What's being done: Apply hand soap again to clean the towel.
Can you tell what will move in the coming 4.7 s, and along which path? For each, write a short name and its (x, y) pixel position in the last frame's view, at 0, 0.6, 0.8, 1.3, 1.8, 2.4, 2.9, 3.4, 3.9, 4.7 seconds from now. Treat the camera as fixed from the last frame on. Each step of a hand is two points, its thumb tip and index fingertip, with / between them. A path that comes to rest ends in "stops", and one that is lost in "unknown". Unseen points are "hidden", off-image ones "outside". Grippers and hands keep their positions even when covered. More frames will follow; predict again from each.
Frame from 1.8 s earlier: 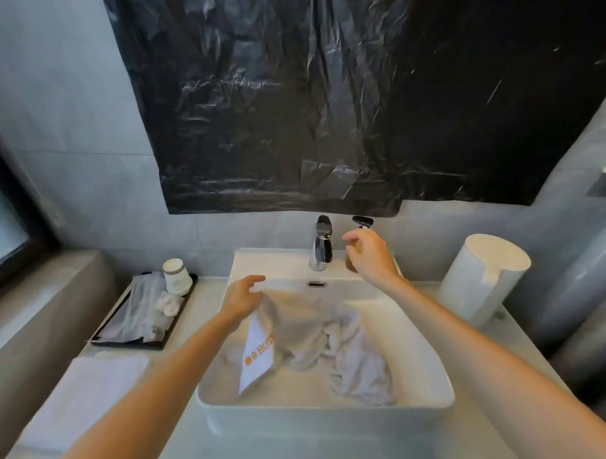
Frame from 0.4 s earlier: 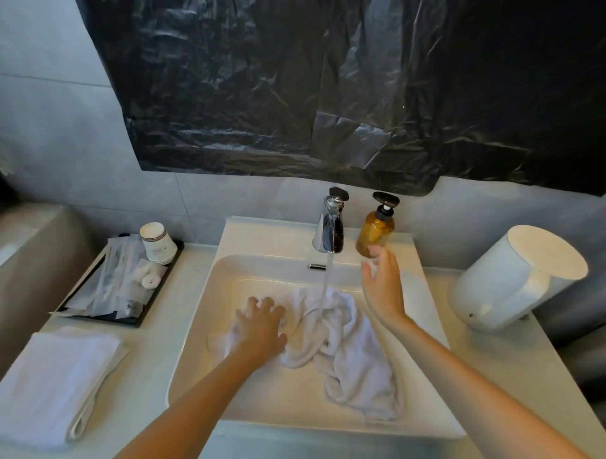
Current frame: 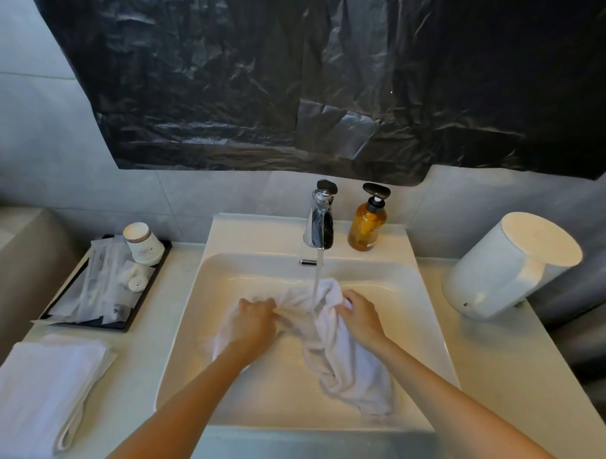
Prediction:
white towel with orange lettering: (322, 336) (341, 333) (339, 334) (331, 334) (324, 332) (292, 336) (298, 289) (314, 317) (329, 284) (315, 376)
left hand: (270, 313)/(269, 309) (301, 290)/(305, 293) (297, 290)/(303, 293) (282, 289)/(287, 291) (272, 284)/(280, 288) (250, 250)/(259, 256) (220, 223)/(228, 233) (325, 299)/(317, 254) (276, 228)/(283, 211) (286, 399)/(281, 362)
right hand: (337, 305)/(337, 305) (362, 248)/(363, 209) (330, 226)/(321, 186) (331, 214)/(331, 171) (342, 233)/(332, 210) (313, 329)/(316, 306) (343, 260)/(353, 255) (329, 242)/(330, 226) (371, 232)/(370, 223) (347, 355)/(329, 336)

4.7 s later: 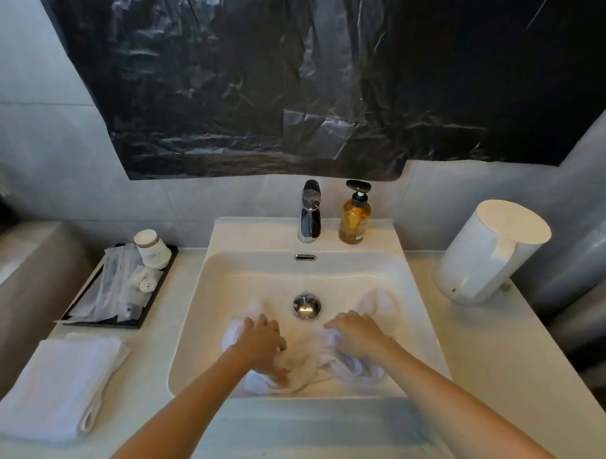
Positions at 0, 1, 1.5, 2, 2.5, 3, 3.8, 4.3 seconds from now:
white towel with orange lettering: (312, 358) (323, 323) (321, 324) (315, 328) (291, 335) (293, 334) (295, 337) (285, 336)
amber soap pump bottle: (354, 217) (354, 217) (349, 215) (348, 278) (317, 312) (321, 320) (323, 323) (318, 321)
left hand: (286, 378)/(281, 348) (280, 306)/(284, 289) (278, 313)/(281, 293) (274, 325)/(255, 296) (260, 325)/(262, 308) (285, 323)/(296, 296) (294, 321)/(312, 299) (273, 318)/(290, 299)
right hand: (341, 337)/(324, 322) (370, 205)/(369, 201) (352, 191)/(355, 177) (353, 243)/(351, 225) (317, 289)/(309, 272) (318, 281)/(310, 271) (325, 273)/(313, 277) (327, 273)/(313, 279)

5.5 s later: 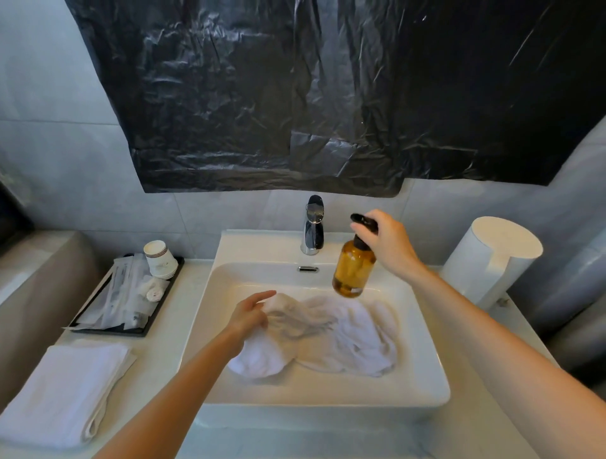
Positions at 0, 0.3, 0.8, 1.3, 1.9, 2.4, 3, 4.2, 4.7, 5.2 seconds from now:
white towel with orange lettering: (312, 334) (313, 331) (314, 331) (312, 334) (294, 329) (287, 320) (290, 328) (296, 327) (293, 327) (291, 328)
amber soap pump bottle: (354, 264) (355, 228) (349, 231) stops
left hand: (259, 322)/(277, 296) (258, 318)/(276, 293) (260, 318)/(280, 294) (259, 328)/(274, 295) (270, 286)/(282, 273) (273, 265)/(276, 282) (277, 264)/(294, 271) (293, 263)/(306, 275) (287, 260)/(303, 271) (283, 259)/(298, 273)
right hand: (351, 223)/(356, 225) (350, 201)/(357, 194) (348, 205)/(356, 199) (348, 239)/(350, 239) (300, 284)/(304, 299) (304, 260)/(306, 277) (292, 266)/(286, 287) (306, 262)/(300, 283) (300, 267)/(296, 286) (293, 269)/(291, 290)

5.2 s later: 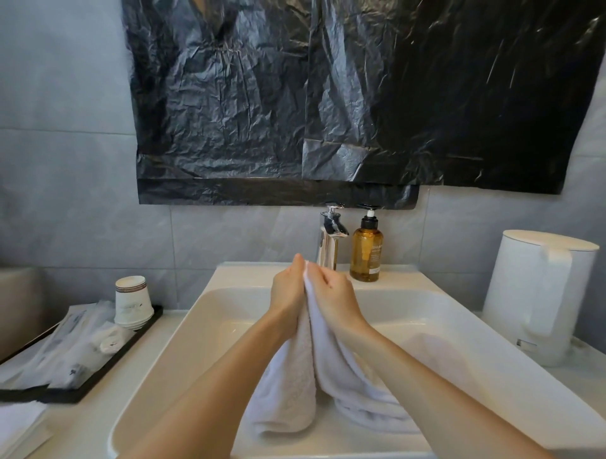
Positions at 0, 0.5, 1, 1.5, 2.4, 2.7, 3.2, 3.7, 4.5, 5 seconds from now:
white towel with orange lettering: (314, 355) (316, 356) (319, 355) (321, 354) (317, 355) (315, 356) (316, 356) (324, 356) (329, 357) (323, 356)
left hand: (301, 253)/(320, 273) (307, 253)/(325, 274) (313, 253)/(331, 276) (314, 253)/(332, 273) (305, 256)/(318, 276) (305, 257)/(318, 276) (307, 256)/(322, 280) (319, 252)/(337, 274) (324, 257)/(345, 277) (315, 255)/(334, 274)
right hand: (314, 263)/(314, 287) (318, 263)/(315, 284) (325, 259)/(319, 282) (329, 252)/(322, 278) (318, 260)/(310, 284) (318, 260)/(316, 284) (318, 264)/(318, 288) (333, 257)/(330, 279) (341, 261)/(342, 278) (328, 265)/(327, 282)

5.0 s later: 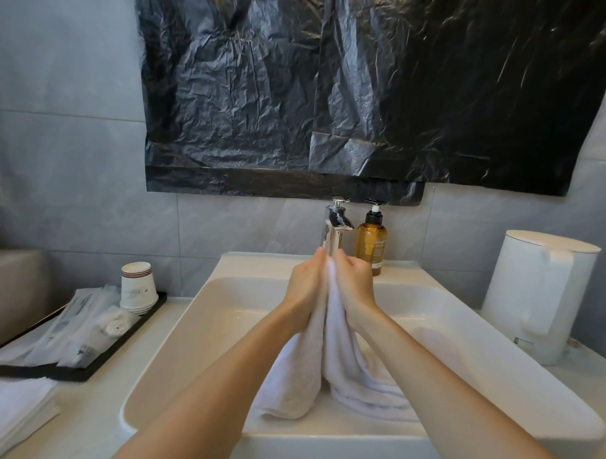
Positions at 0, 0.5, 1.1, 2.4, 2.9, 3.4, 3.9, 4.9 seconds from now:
left hand: (320, 247)/(338, 267) (311, 246)/(326, 268) (318, 256)/(326, 270) (329, 262)/(337, 273) (322, 269)/(325, 271) (314, 265)/(318, 269) (315, 264)/(314, 271) (331, 261)/(336, 274)
right hand: (332, 258)/(331, 274) (320, 257)/(322, 279) (324, 261)/(326, 279) (345, 256)/(335, 273) (339, 253)/(335, 275) (334, 247)/(332, 273) (325, 248)/(324, 276) (342, 256)/(344, 272)

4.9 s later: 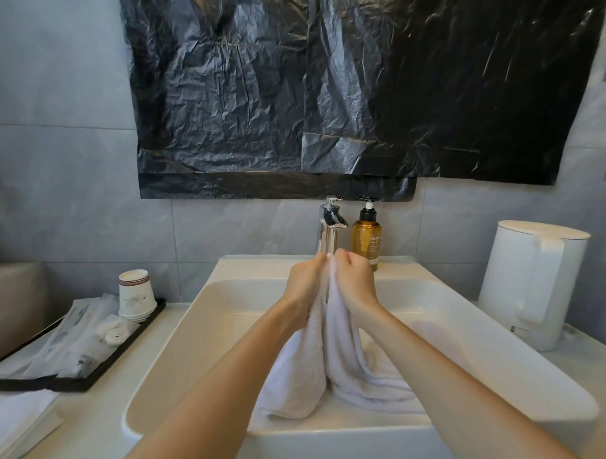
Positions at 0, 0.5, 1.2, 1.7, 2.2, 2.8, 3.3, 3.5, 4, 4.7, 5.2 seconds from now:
white towel with orange lettering: (326, 345) (325, 337) (322, 351) (323, 338) (351, 335) (325, 342) (337, 352) (328, 354) (328, 360) (338, 360) (336, 358)
left hand: (327, 259)/(332, 272) (304, 239)/(303, 263) (318, 249)/(327, 272) (306, 232)/(320, 256) (346, 255)/(343, 275) (299, 239)/(304, 262) (324, 252)/(327, 275) (309, 245)/(321, 266) (302, 244)/(317, 264) (310, 245)/(333, 263) (308, 247)/(329, 264)
right hand: (337, 254)/(340, 269) (328, 241)/(325, 254) (328, 250)/(318, 275) (327, 239)/(326, 264) (385, 214)/(378, 243) (315, 248)/(318, 275) (339, 240)/(334, 263) (319, 250)/(313, 267) (318, 253)/(314, 277) (335, 241)/(329, 271) (329, 244)/(324, 272)

